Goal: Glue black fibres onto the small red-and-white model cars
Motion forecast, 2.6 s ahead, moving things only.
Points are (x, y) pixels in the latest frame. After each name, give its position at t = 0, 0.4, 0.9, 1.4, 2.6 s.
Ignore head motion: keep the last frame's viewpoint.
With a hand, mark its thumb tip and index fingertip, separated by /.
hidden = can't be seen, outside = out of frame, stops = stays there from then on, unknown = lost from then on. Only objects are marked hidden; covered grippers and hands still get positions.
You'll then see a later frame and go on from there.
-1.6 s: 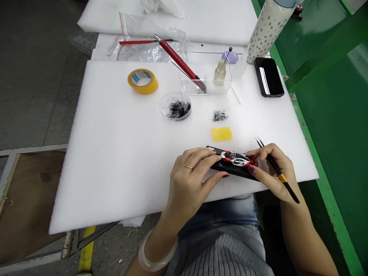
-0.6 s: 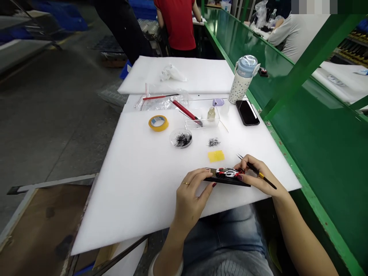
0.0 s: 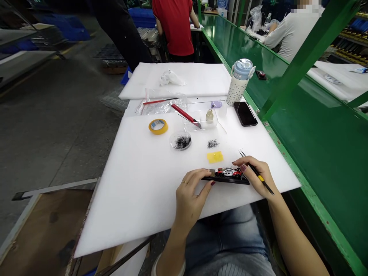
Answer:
red-and-white model car on black base: (227, 175) (225, 178) (224, 179) (226, 181) (309, 163)
black tweezers with yellow band: (257, 173) (255, 175) (255, 176) (256, 173) (336, 177)
left hand: (209, 178)/(210, 174) (209, 182)/(211, 178) (209, 185)/(211, 182) (215, 191)/(213, 189) (210, 190)/(212, 196)
right hand: (240, 166)/(235, 166) (236, 175)/(237, 172) (236, 178)/(239, 175) (236, 174)/(240, 172) (317, 160)/(328, 166)

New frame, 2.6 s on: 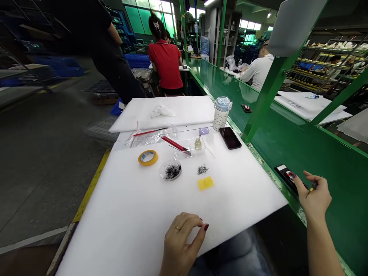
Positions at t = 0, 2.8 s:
black tweezers with yellow band: (312, 188) (244, 176)
right hand: (294, 175)/(304, 178) (246, 174)/(240, 167)

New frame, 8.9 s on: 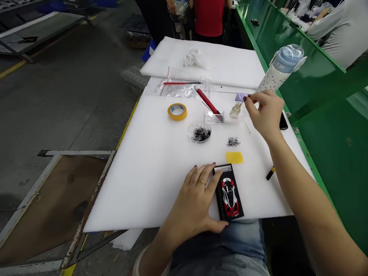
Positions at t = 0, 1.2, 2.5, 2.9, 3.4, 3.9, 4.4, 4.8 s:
black tweezers with yellow band: (271, 172) (271, 172) (271, 172) (271, 172) (271, 172) (297, 148) (288, 132) (253, 128)
thin glue needle with dark ball head: (241, 103) (245, 187) (242, 103) stops
left hand: (226, 226)/(222, 171) (225, 224)/(218, 170) (221, 223)/(218, 166) (220, 222)/(218, 167) (219, 221)/(219, 170) (218, 220)/(219, 170) (221, 223)/(220, 170) (222, 225)/(219, 170)
right hand: (245, 96)/(243, 101) (265, 174)/(269, 186) (231, 205)/(231, 163) (233, 203)/(231, 164) (280, 165)/(267, 158) (282, 152)/(285, 150) (266, 139)/(268, 138) (236, 137)/(243, 137)

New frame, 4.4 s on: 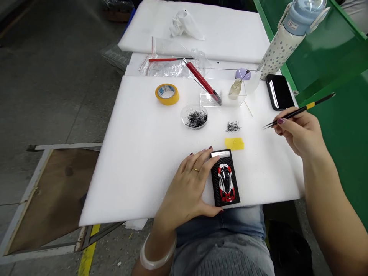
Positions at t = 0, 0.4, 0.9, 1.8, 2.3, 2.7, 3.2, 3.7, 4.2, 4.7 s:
black tweezers with yellow band: (300, 110) (257, 109) (256, 110) (261, 113) (272, 153) (273, 161) (273, 141) (268, 140) (273, 143) (272, 175)
left hand: (223, 209)/(220, 158) (224, 211)/(219, 158) (223, 211)/(219, 157) (223, 211)/(218, 158) (228, 169)/(229, 160) (233, 169)/(238, 169) (233, 210)/(223, 158) (228, 210)/(222, 159) (230, 209)/(221, 163) (237, 203)/(221, 156)
right hand: (271, 121)/(274, 120) (236, 121)/(244, 120) (236, 121)/(243, 120) (239, 122)/(246, 122) (261, 158)/(261, 153) (259, 166)/(258, 160) (251, 143)/(256, 141) (242, 140)/(250, 140) (251, 141)/(258, 140) (258, 175)/(260, 176)

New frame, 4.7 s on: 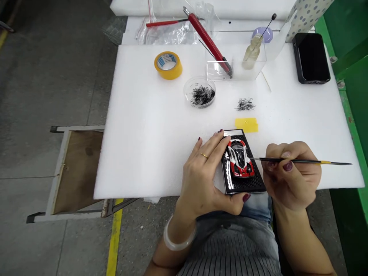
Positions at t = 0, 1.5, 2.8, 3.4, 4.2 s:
black tweezers with yellow band: (300, 161) (287, 155) stops
left hand: (247, 190)/(231, 138) (253, 194)/(233, 138) stops
right hand: (280, 160)/(282, 162) (265, 153)/(273, 154) (264, 154)/(275, 158) stops

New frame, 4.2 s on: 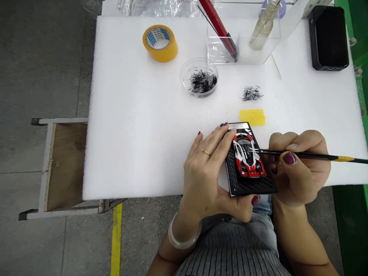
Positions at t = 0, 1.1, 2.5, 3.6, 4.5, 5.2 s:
red-and-white model car on black base: (248, 158) (248, 158) (252, 162) (261, 167) (251, 172) (253, 166)
black tweezers with yellow band: (313, 156) (312, 154) (335, 227) (349, 224) (303, 192) (308, 175)
left hand: (263, 196)/(240, 132) (259, 190)/(235, 132) (253, 191)/(246, 146) (263, 178)/(248, 153) (244, 188)/(242, 160) (248, 181)/(237, 156)
right hand: (279, 151)/(293, 156) (279, 149)/(294, 154) (297, 195)/(318, 203) (297, 185)/(321, 200) (266, 187)/(279, 177) (269, 167)/(285, 158)

